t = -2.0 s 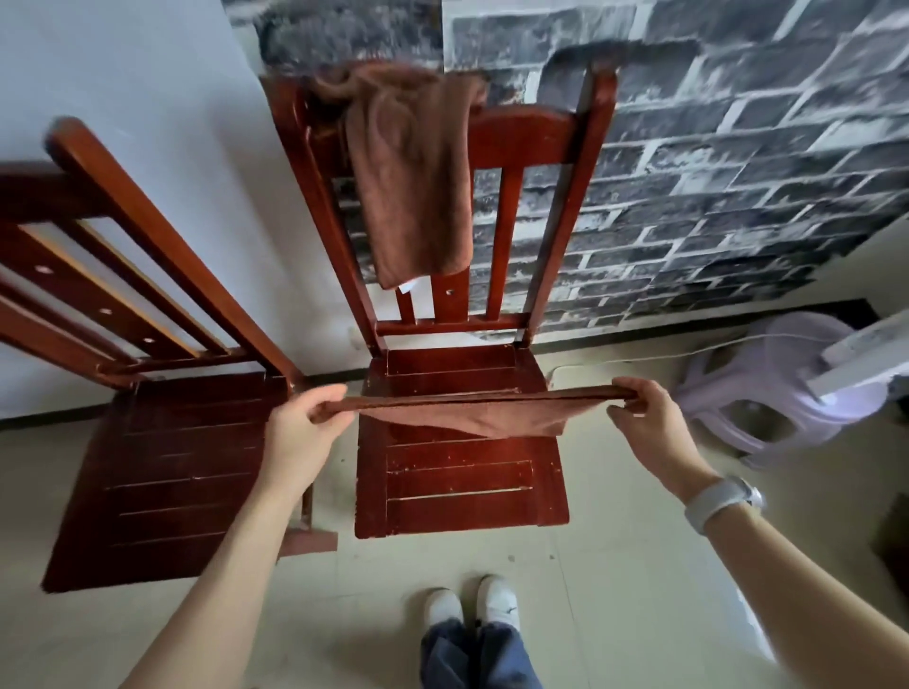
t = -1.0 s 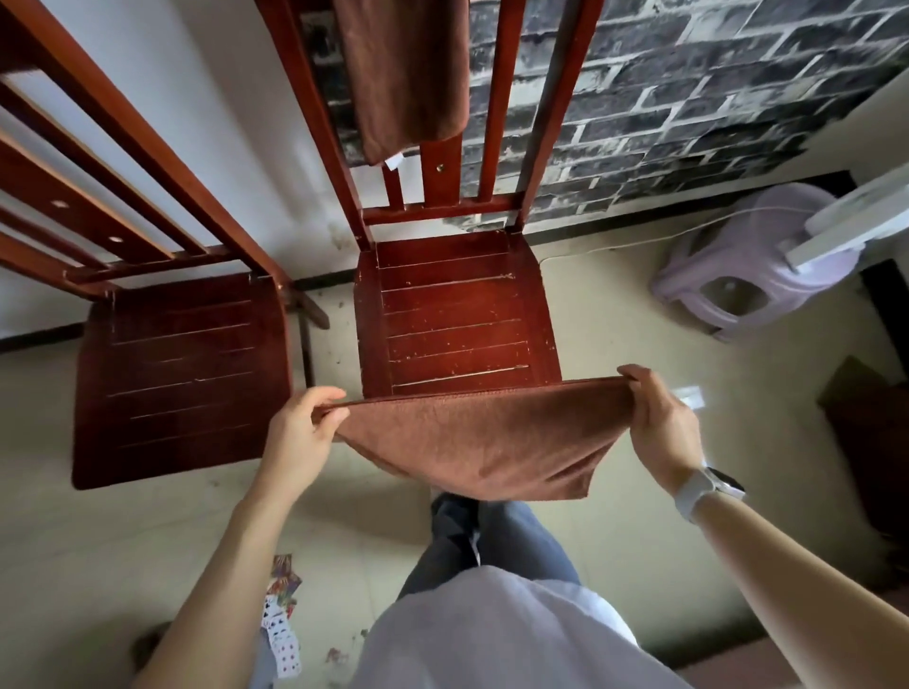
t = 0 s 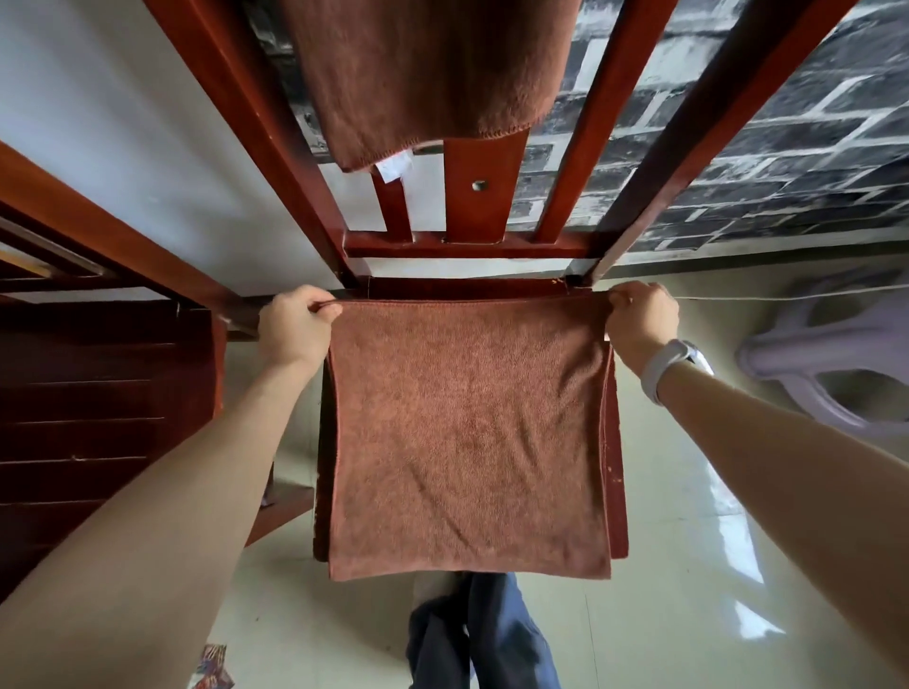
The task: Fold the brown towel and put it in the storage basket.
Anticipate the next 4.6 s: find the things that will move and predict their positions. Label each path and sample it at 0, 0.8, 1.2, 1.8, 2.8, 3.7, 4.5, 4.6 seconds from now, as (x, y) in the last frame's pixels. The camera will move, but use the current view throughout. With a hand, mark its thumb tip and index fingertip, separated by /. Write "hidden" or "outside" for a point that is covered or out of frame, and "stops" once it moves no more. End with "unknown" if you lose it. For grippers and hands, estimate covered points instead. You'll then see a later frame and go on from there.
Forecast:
brown towel: (469, 433) (479, 456) (482, 478) (481, 488) (478, 482) (481, 482) (408, 485) (394, 487)
left hand: (331, 301)/(327, 294) (333, 417)/(330, 409) (327, 541)/(328, 541) (338, 567)/(340, 571) (449, 481)/(431, 423) (456, 524)/(430, 451) (356, 487)/(381, 483) (340, 494)/(373, 495)
right hand: (625, 297)/(611, 292) (641, 392)/(629, 382) (646, 530)/(640, 526) (650, 581)/(631, 565) (515, 471)/(510, 427) (602, 473)/(608, 474) (413, 477)/(414, 452) (394, 467)/(379, 457)

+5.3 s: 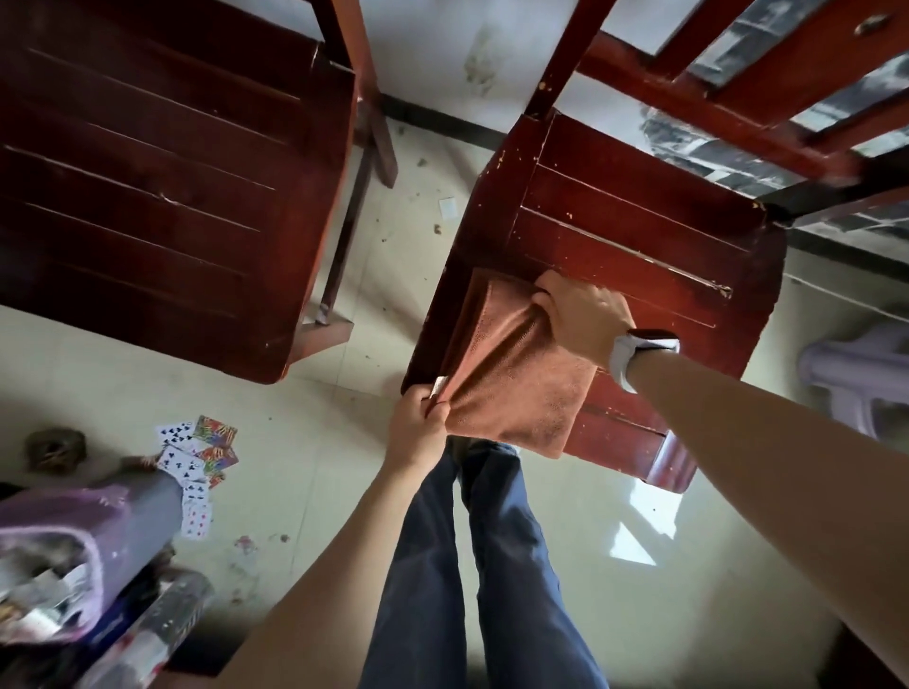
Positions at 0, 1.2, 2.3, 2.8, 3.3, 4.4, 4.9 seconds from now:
brown towel: (523, 369) (515, 364) (525, 371) (526, 366) (607, 334) (589, 334) (593, 340)
left hand: (440, 403)/(447, 399) (483, 282)/(470, 275) (510, 304)/(501, 290) (516, 281)/(501, 272) (557, 287)/(540, 276) (583, 309)/(595, 259) (553, 296)/(542, 256)
right hand: (537, 284)/(538, 285) (535, 401)/(530, 350) (595, 330)/(594, 302) (564, 387)/(587, 401) (687, 335)/(666, 316) (598, 353)/(613, 307) (615, 447)/(617, 408)

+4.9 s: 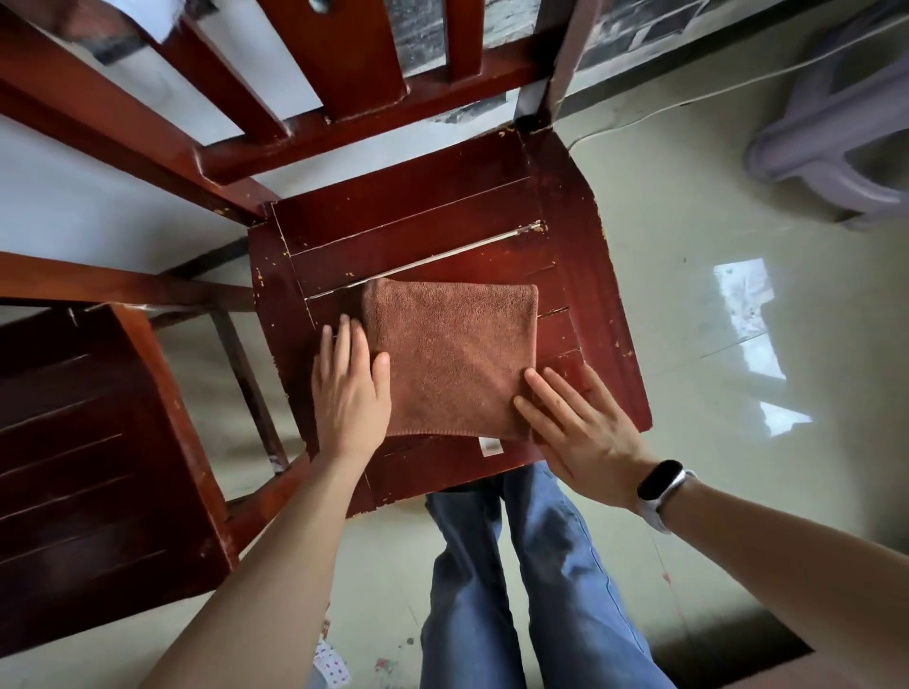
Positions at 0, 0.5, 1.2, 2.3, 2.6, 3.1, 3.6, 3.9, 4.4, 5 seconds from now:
brown towel: (452, 358) (451, 358) (697, 402) hidden hidden outside outside outside outside outside
left hand: (383, 353)/(355, 321) (378, 330)/(370, 328) (540, 287)/(513, 236) unknown
right hand: (542, 437)/(524, 398) (511, 339)/(522, 347) (857, 367)/(860, 337) unknown

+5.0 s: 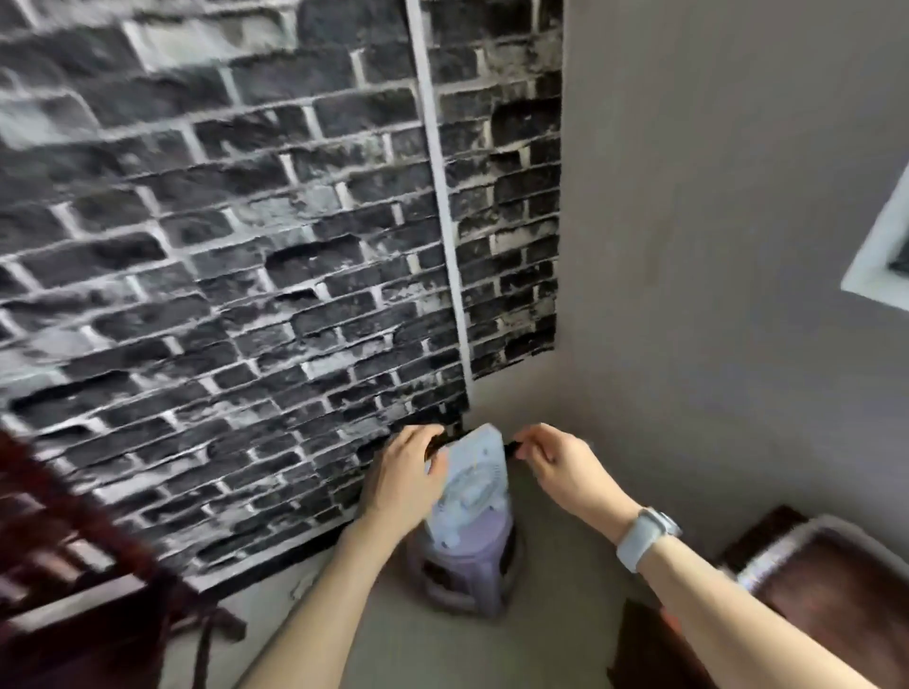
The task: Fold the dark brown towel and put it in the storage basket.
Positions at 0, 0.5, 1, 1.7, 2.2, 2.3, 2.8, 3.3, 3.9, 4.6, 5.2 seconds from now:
left hand: (443, 441)/(441, 419) outside outside outside outside outside outside outside outside outside outside
right hand: (527, 443)/(512, 436) outside outside outside outside outside outside outside outside outside outside

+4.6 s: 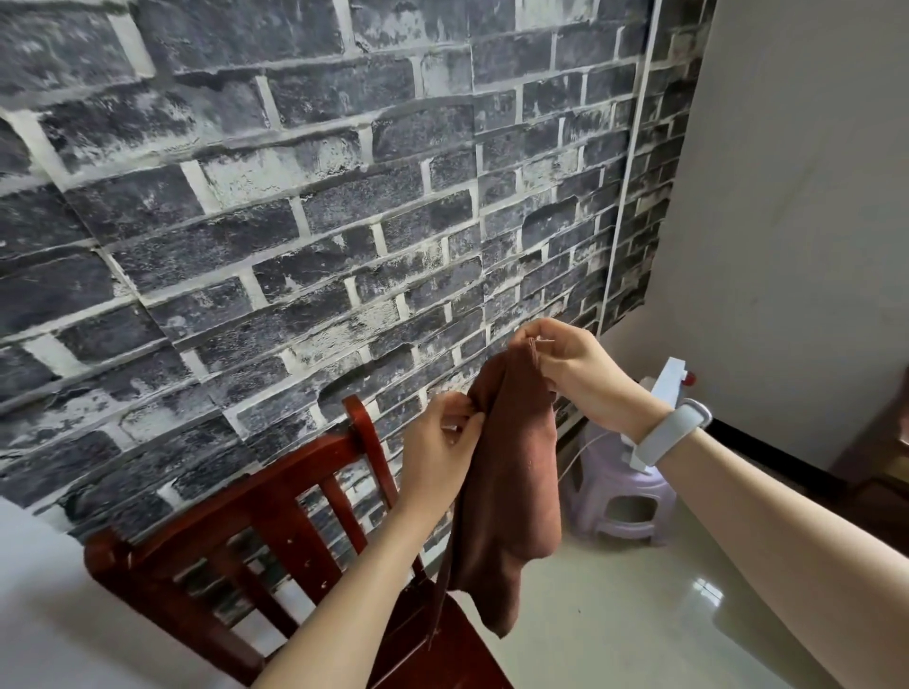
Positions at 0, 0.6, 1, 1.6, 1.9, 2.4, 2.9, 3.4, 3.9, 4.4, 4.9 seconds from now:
dark brown towel: (508, 483) (544, 477) (518, 498) (422, 514) (390, 569) (356, 619) (367, 661) (382, 634) outside outside outside
left hand: (480, 412)/(476, 404) (503, 415)/(510, 416) (481, 391)/(481, 404) (360, 410)/(371, 414) (264, 490)/(277, 488) (223, 605)/(233, 586) (208, 661)/(218, 652) (233, 670)/(243, 648) outside outside outside
right hand: (529, 363)/(509, 352) (549, 368)/(516, 356) (583, 397)/(558, 378) (479, 527)/(478, 531) (483, 519)/(482, 528) (489, 545)/(476, 534) (494, 547)/(491, 550) (499, 512)/(490, 502) (549, 661)/(540, 658) (510, 658)/(510, 662) (430, 575)/(426, 564)

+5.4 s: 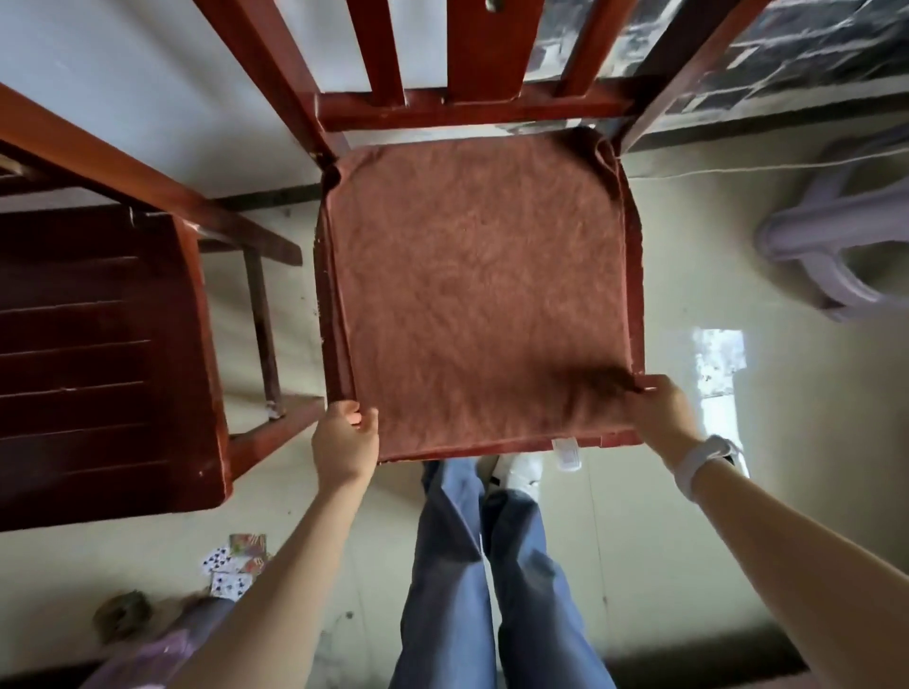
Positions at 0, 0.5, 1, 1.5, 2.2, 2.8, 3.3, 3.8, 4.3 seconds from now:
dark brown towel: (480, 296) (480, 292) (479, 305) (477, 294) (475, 321) (474, 299) (475, 302) (486, 318) (737, 557)
left hand: (369, 402)/(355, 403) (376, 415)/(364, 423) (322, 391)/(312, 371) (325, 419)/(326, 414) (285, 382)/(293, 378) (339, 435)/(333, 432) (360, 433)/(359, 434) (276, 399)/(267, 399) outside
right hand: (623, 394)/(631, 382) (615, 416)/(617, 418) (625, 385)/(628, 389) (639, 410)/(628, 407) (683, 367)/(677, 378) (625, 437)/(624, 430) (601, 430)/(596, 431) (703, 380)/(724, 382) unknown

